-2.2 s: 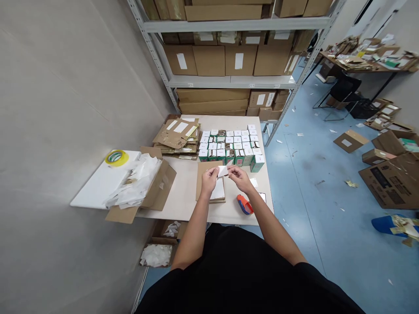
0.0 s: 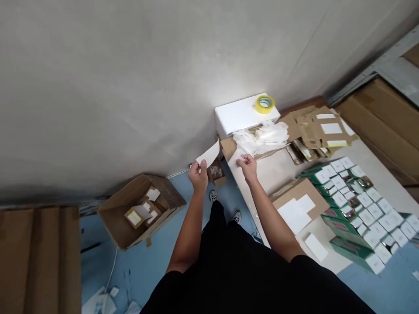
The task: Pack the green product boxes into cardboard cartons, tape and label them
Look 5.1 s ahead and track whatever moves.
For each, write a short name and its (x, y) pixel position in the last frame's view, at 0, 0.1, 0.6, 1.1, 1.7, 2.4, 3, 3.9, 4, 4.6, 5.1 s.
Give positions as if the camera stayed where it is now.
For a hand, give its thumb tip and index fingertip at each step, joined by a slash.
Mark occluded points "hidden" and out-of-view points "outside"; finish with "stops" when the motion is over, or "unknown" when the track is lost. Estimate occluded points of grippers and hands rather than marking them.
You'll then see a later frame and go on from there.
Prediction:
white adhesive label: (209, 155) (195, 158) (175, 154) (178, 151) (225, 147) (314, 195) (294, 194) (281, 197) stops
label backing paper: (236, 159) (224, 159) (208, 162) (206, 160) hidden hidden hidden hidden hidden hidden hidden
left hand: (203, 161)/(205, 159) (191, 164)/(195, 164) (172, 157)/(176, 160) (177, 153)/(180, 157) (220, 156)/(221, 155) (299, 195)/(291, 190) (283, 192)/(281, 192) (273, 197)/(272, 197) stops
right hand: (237, 159)/(240, 159) (224, 161)/(228, 161) (209, 162)/(209, 162) (211, 160)/(211, 159) (228, 159)/(224, 160) (315, 205)/(303, 200) (288, 199)/(288, 204) (276, 206)/(276, 206) stops

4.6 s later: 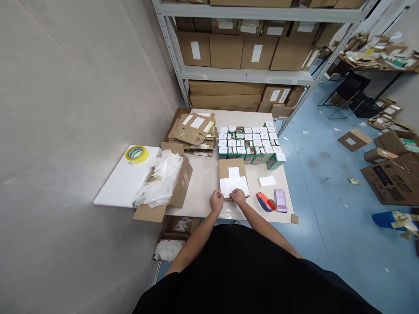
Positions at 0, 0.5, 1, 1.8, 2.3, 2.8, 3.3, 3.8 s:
white adhesive label: (225, 187) (225, 187) (225, 187) (217, 187) (205, 186) hidden hidden hidden
taped brown cardboard carton: (233, 178) (233, 178) (233, 178) (224, 178) (215, 177) (205, 180) (214, 179) (224, 172)
left hand: (221, 195)/(221, 195) (222, 196)/(221, 195) (222, 195)/(219, 195) (217, 189)/(218, 184) (211, 191)/(208, 186) (198, 195)/(196, 186) (207, 194)/(202, 184) (220, 193)/(209, 180)
right hand: (231, 195)/(231, 195) (231, 196)/(232, 193) (230, 194)/(237, 193) (244, 189)/(246, 187) (226, 187)/(234, 183) (218, 191)/(222, 185) (226, 191)/(227, 184) (240, 187)/(239, 176)

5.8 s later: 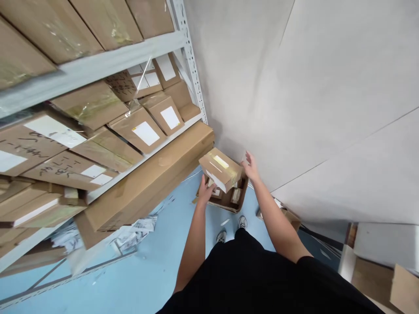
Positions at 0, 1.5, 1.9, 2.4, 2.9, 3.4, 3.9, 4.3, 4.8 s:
taped brown cardboard carton: (220, 169) (267, 217) hidden hidden hidden hidden hidden hidden hidden
left hand: (216, 184)/(204, 174) (361, 285)/(364, 269) outside outside outside outside outside outside unknown
right hand: (240, 162)/(245, 152) outside outside outside outside outside outside outside outside

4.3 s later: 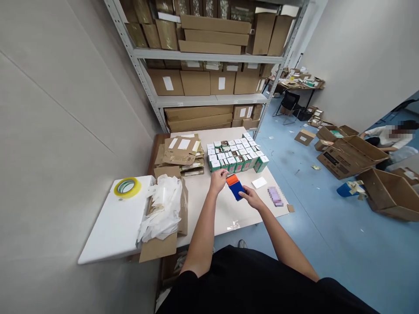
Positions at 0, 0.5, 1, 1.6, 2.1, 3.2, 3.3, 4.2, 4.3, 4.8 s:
orange and blue tape dispenser: (236, 187) (234, 181) (216, 172) (137, 214) (123, 228) (115, 226) stops
left hand: (225, 171)/(227, 174) (229, 174)/(229, 166) (183, 180)/(171, 170) (70, 267)/(43, 271) (40, 303)/(9, 310) (225, 173)/(223, 166) (229, 173)/(228, 166) (260, 160)/(257, 156) stops
right hand: (239, 194)/(237, 191) (236, 185)/(235, 183) (219, 179)/(218, 176) (142, 219)/(138, 214) (127, 233)/(125, 231) (242, 179)/(243, 173) (245, 178)/(246, 172) (266, 158)/(267, 155) (266, 158)/(267, 155) (265, 160)/(264, 161)

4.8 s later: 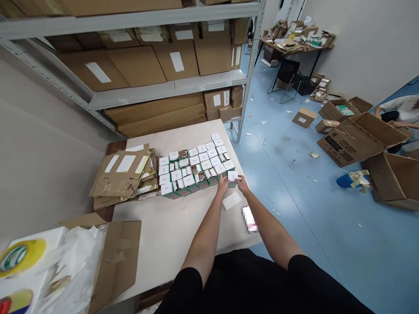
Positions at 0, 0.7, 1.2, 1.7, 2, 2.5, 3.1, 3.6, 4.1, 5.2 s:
green product box with white lid: (232, 179) (209, 201) (176, 226) (172, 235) (171, 233) (172, 234) (173, 231) (173, 233) (173, 233) (161, 245)
pink tumbler: hidden hidden hidden hidden hidden hidden hidden (171, 230) (171, 231) (115, 244)
left hand: (231, 178)/(224, 171) (205, 199)/(202, 192) (171, 227)/(168, 218) (166, 242)/(166, 229) (165, 243)/(166, 235) (167, 240)/(171, 227) (164, 223)/(164, 218) (166, 233)/(169, 222) (171, 243)/(167, 222) (159, 251)/(150, 222)
right hand: (235, 178)/(236, 177) (211, 197)/(213, 192) (177, 224)/(180, 217) unknown

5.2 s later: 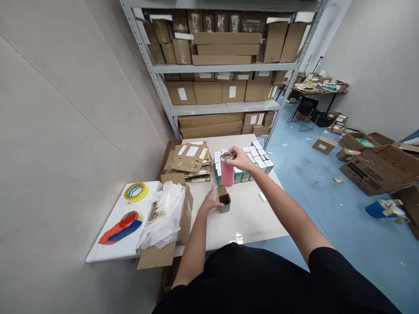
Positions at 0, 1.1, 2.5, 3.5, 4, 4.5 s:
pink tumbler: (227, 170) (224, 167) (222, 167) (222, 183) (224, 195) (225, 202)
left hand: (223, 205)/(216, 185) (224, 158)/(206, 143) (227, 159)/(205, 145) (222, 180)/(223, 166) (222, 194)/(223, 183) (227, 205)/(226, 197)
right hand: (225, 160)/(229, 156) (226, 179)/(227, 156) (224, 180)/(233, 156) (225, 195)/(228, 172) (230, 199)/(230, 200) (234, 201)/(231, 203)

